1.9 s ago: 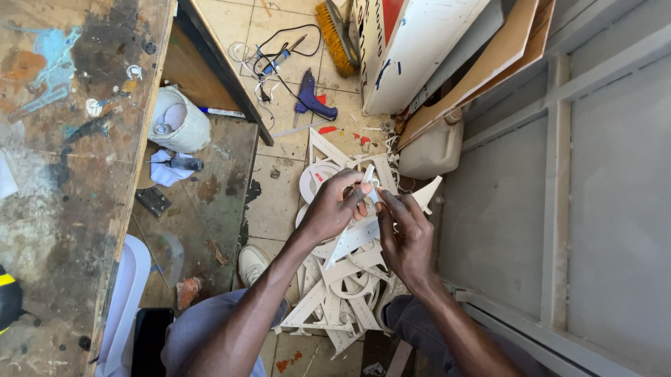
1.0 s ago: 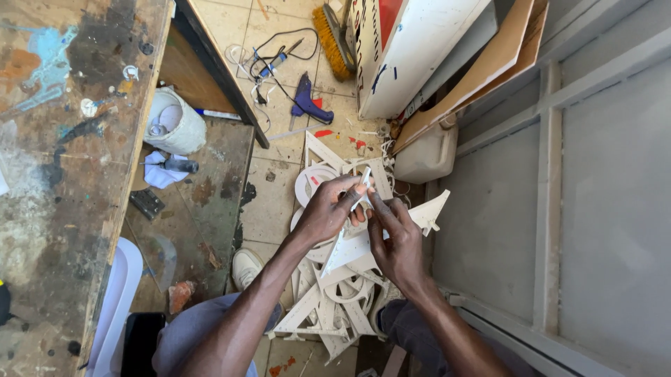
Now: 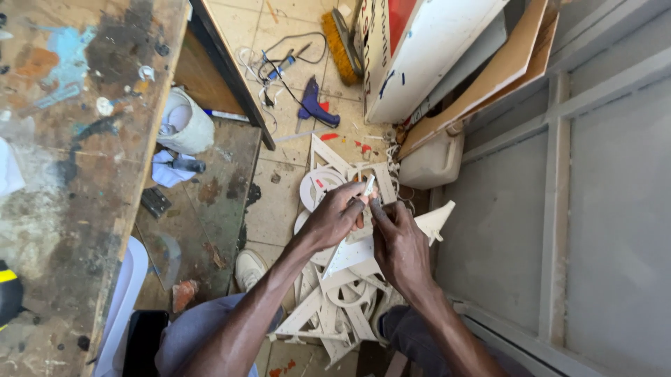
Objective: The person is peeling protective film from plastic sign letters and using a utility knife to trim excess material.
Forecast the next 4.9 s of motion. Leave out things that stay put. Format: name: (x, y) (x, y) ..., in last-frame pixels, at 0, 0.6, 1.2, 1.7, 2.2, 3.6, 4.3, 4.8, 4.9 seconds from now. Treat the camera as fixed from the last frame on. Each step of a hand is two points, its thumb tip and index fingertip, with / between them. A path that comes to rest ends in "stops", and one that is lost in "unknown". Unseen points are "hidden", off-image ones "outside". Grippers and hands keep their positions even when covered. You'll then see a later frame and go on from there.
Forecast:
white plastic letter X: (382, 243) (384, 236) (381, 234) (382, 229) (382, 232) (379, 225) (366, 233) (374, 244) (374, 241)
left hand: (369, 194)/(372, 210) (372, 195)/(380, 182) (368, 192)/(375, 193) (362, 191)/(369, 184) (362, 192)/(372, 183) (370, 202)/(376, 191) (351, 192)/(353, 167) (357, 200)/(359, 186) (370, 206)/(369, 192)
right hand: (379, 224)/(369, 199) (377, 217)/(374, 189) (376, 221)/(369, 191) (376, 215)/(377, 214) (375, 214)/(377, 211) (376, 212)/(373, 207) (404, 206)/(399, 188) (374, 226)/(367, 222) (375, 227)/(370, 220)

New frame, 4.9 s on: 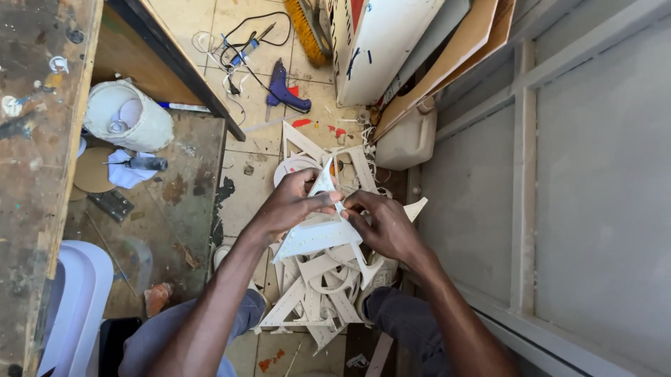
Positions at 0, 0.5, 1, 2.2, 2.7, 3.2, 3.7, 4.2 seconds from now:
white plastic letter X: (347, 230) (353, 228) (334, 227) (330, 181) (347, 198) (346, 199) (343, 200) (341, 195)
thin strip of white film: hidden (349, 212) (368, 204) hidden hidden hidden hidden hidden
left hand: (340, 195)/(340, 180) (356, 200)/(345, 205) (333, 203)/(321, 212) (308, 157)/(305, 157) (329, 164)/(326, 167) (331, 167)/(328, 172) (331, 168)/(327, 171) (336, 170)/(325, 167)
right hand: (347, 216)/(341, 209) (355, 214)/(349, 207) (380, 210)/(382, 206) (360, 186)/(362, 176) (350, 198)/(346, 196) (352, 202)/(341, 191) (351, 203)/(338, 193) (350, 206)/(335, 192)

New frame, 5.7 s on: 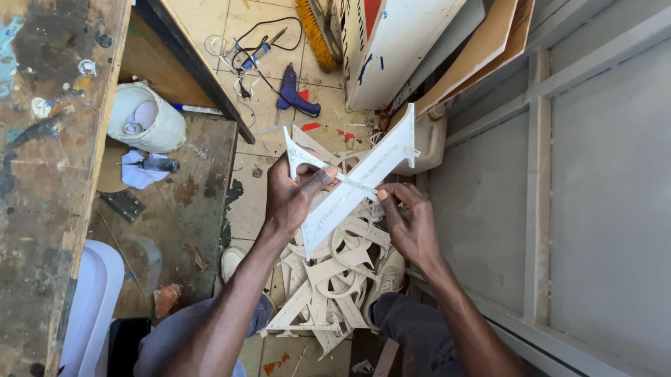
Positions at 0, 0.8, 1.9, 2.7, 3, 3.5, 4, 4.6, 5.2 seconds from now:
white plastic letter X: (354, 184) (370, 184) (352, 196) (354, 198) (348, 196) (345, 210) (336, 208) (334, 192) (331, 192)
left hand: (335, 170)/(325, 161) (319, 175)/(311, 146) (340, 201)/(338, 201) (354, 200)/(340, 203) (348, 198)/(332, 198) (341, 219)/(331, 213) (337, 211)/(324, 211) (339, 193)/(320, 200) (347, 194)/(316, 200)
right hand: (382, 192)/(373, 188) (389, 186)/(387, 189) (364, 199)/(376, 205) (367, 197)/(378, 206) (364, 200)/(376, 204) (369, 217)/(373, 215) (377, 212)/(377, 206) (389, 195)/(394, 195) (384, 199)/(392, 191)

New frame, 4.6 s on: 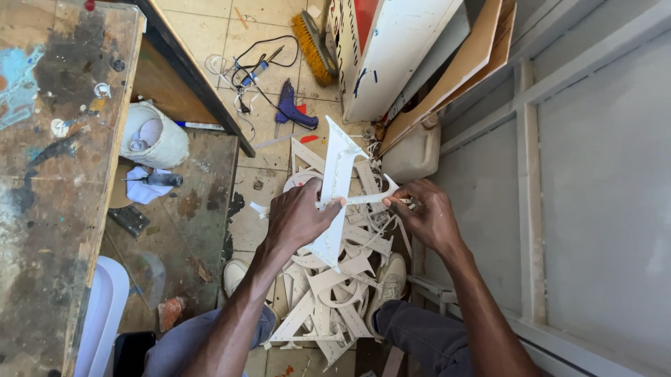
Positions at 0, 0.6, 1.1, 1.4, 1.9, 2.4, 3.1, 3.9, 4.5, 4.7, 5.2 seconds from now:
white plastic letter X: (333, 200) (331, 200) (327, 185) (337, 161) (331, 152) (336, 147) (337, 145) (331, 151) (300, 141) stops
left hand: (339, 201)/(320, 208) (346, 201)/(316, 208) (337, 195)/(318, 171) (351, 199)/(354, 209) (345, 171)/(357, 171) (354, 170)/(363, 168) (367, 191)/(358, 171) (364, 180)/(361, 179) (352, 170)/(326, 145) (350, 170)/(324, 146) (355, 177)/(326, 152)
right hand: (386, 202)/(391, 201) (382, 206)/(389, 197) (377, 203)/(382, 195) (383, 191)/(388, 191) (372, 202)/(374, 198) (369, 198)/(368, 187) (371, 199)/(373, 185) (371, 196)/(376, 179) (376, 196)/(377, 177) (374, 197)/(370, 186) (372, 200)/(370, 192)

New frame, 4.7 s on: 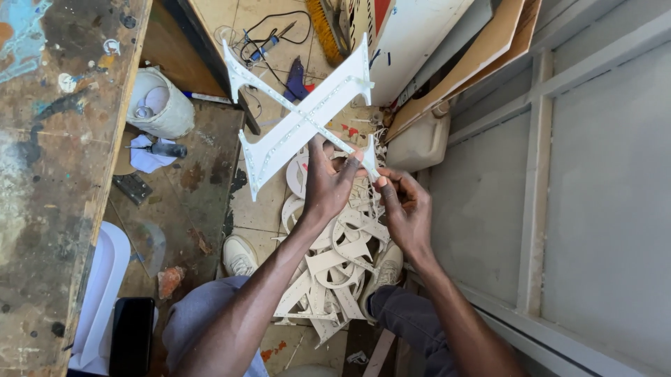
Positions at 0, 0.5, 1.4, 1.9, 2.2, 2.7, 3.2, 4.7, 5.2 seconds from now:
white plastic letter X: (307, 117) (306, 119) (288, 115) (312, 102) (312, 103) (313, 100) (310, 100) (388, 132) (369, 119)
thin strip of white film: hidden hidden (365, 175) (368, 183) (382, 185) (383, 184) (385, 187) hidden (382, 182)
left hand: (358, 151)/(334, 125) (363, 159)/(335, 132) (357, 157)/(320, 126) (367, 164)/(325, 116) (361, 164)/(320, 115) (366, 163)/(328, 115) (370, 165)/(327, 119) (371, 206)/(375, 151) (337, 196)/(353, 142)
right hand: (380, 180)/(377, 169) (378, 184)/(376, 175) (373, 183)/(367, 171) (373, 188)/(372, 184) (373, 185)/(370, 176) (375, 184)/(373, 176) (382, 184)/(376, 177) (376, 204)/(381, 198) (401, 189)/(398, 180)

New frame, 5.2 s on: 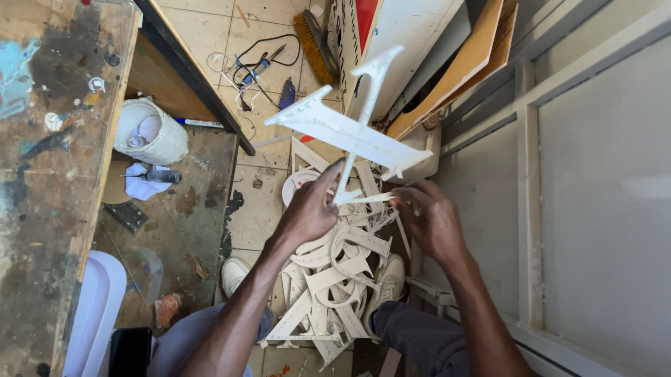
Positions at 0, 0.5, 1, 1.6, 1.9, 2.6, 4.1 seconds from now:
white plastic letter X: (356, 137) (352, 141) (374, 145) (373, 141) (382, 148) (311, 124) (317, 136)
orange utility knife: (338, 180) (338, 180) (338, 180) (338, 180) (338, 180) (338, 180) (380, 182)
left hand: (329, 215)/(343, 160) (325, 214)/(337, 164) (342, 215)/(357, 172) (357, 206)/(362, 175) (350, 203)/(354, 185) (320, 176)/(315, 167) (317, 183)/(315, 171)
right hand: (393, 204)/(389, 196) (365, 206)/(360, 183) (358, 208)/(364, 208) (369, 202)/(375, 204) (370, 206)/(373, 199) (367, 215)/(363, 214) (381, 200)/(384, 186)

